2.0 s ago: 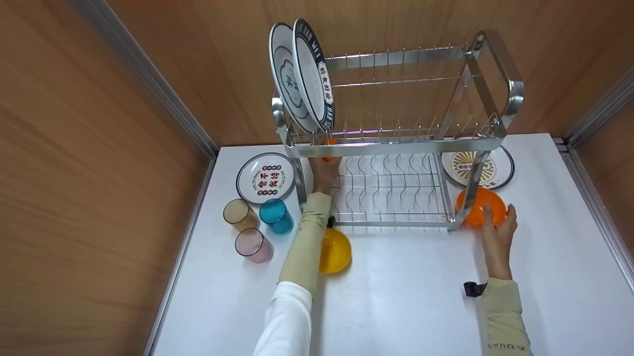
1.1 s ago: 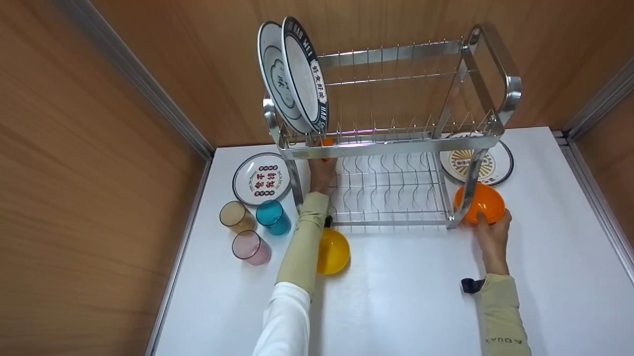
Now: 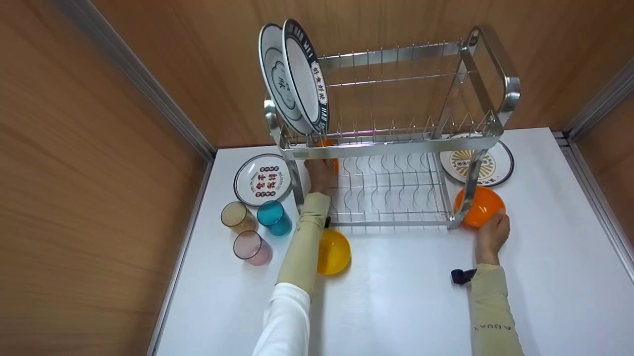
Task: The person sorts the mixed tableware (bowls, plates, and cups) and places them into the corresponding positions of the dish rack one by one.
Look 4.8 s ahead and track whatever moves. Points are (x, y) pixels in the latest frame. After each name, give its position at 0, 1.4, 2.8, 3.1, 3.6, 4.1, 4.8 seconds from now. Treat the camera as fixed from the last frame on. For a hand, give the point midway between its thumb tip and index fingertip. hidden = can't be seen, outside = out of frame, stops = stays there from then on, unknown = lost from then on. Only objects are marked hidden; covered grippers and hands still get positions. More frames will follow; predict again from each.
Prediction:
orange bowl: (329, 154) (323, 162) stops
orange bowl: (479, 207) (500, 223) (449, 247) (440, 249) (423, 249) (418, 250) (419, 241)
left hand: (322, 148) (323, 150) (371, 206) (380, 215) (394, 221) (400, 226) (412, 225)
right hand: (493, 211) (518, 222) (463, 233) (453, 233) (437, 233) (429, 229) (430, 221)

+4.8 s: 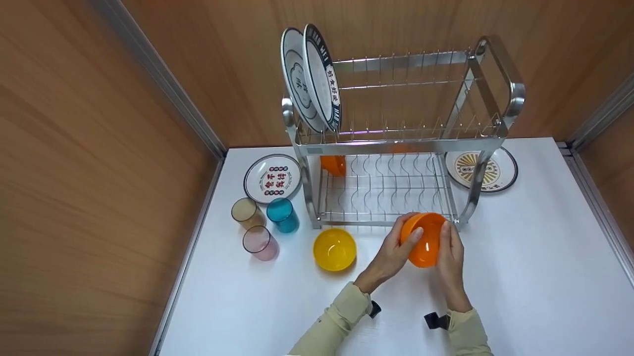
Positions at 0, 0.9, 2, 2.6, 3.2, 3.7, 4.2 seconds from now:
orange bowl: (425, 239) (410, 215) (372, 174) (361, 163) (358, 159) stops
left hand: (418, 223) (409, 204) (370, 169) (361, 156) (358, 152) stops
right hand: (435, 221) (446, 213) (503, 203) (517, 197) (524, 194) (519, 197) (513, 198)

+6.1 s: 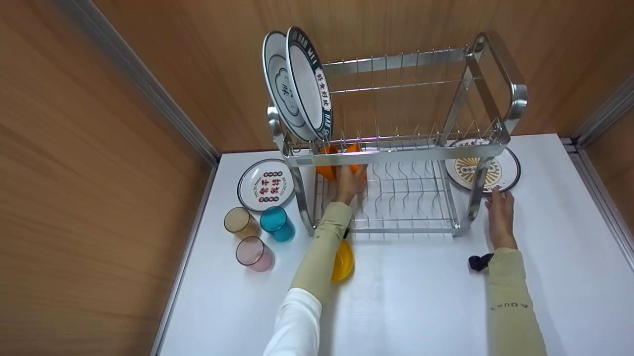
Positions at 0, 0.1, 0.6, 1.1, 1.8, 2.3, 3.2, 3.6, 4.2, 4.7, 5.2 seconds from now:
white plate with yellow sunburst: (481, 168) (481, 168) (481, 167) (481, 169) (484, 176) (490, 185) (510, 200) (519, 210) (524, 231) (519, 248) (498, 256)
right hand: (498, 189) (498, 189) (494, 188) (491, 190) (507, 196) (519, 200) (547, 215) (554, 225) (557, 241) (554, 248) (532, 245)

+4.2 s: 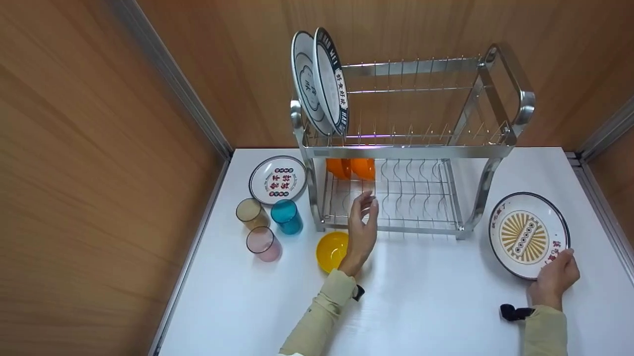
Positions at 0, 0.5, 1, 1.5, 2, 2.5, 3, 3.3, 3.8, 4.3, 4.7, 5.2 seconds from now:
white plate with yellow sunburst: (526, 236) (521, 250) (500, 257) (481, 260) (457, 261) (449, 260) (445, 257) (441, 251) (436, 247) (434, 242) (426, 235) (414, 223)
left hand: (369, 198) (377, 212) (388, 223) (400, 229) (411, 231) (417, 233) (423, 239) (415, 234) (414, 233) (417, 234) (407, 230) (393, 225)
right hand: (558, 247) (554, 253) (533, 248) (514, 245) (488, 240) (479, 238) (474, 236) (471, 230) (463, 228) (462, 222) (470, 214) (473, 205)

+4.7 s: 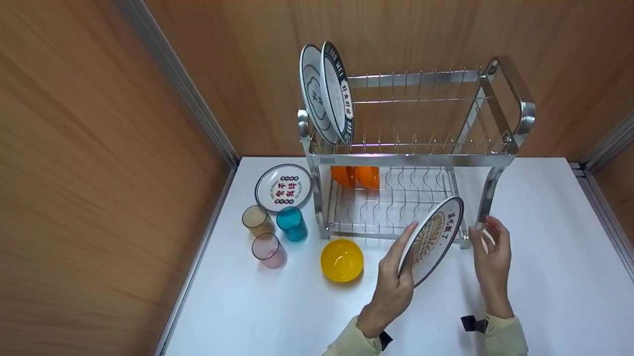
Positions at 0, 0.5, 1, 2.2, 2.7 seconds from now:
white plate with yellow sunburst: (430, 241) (418, 229) (410, 218) (380, 171) (357, 142)
left hand: (412, 236) (398, 231) (387, 224) (351, 189) (329, 164)
right hand: (474, 223) (477, 213) (470, 208) stops

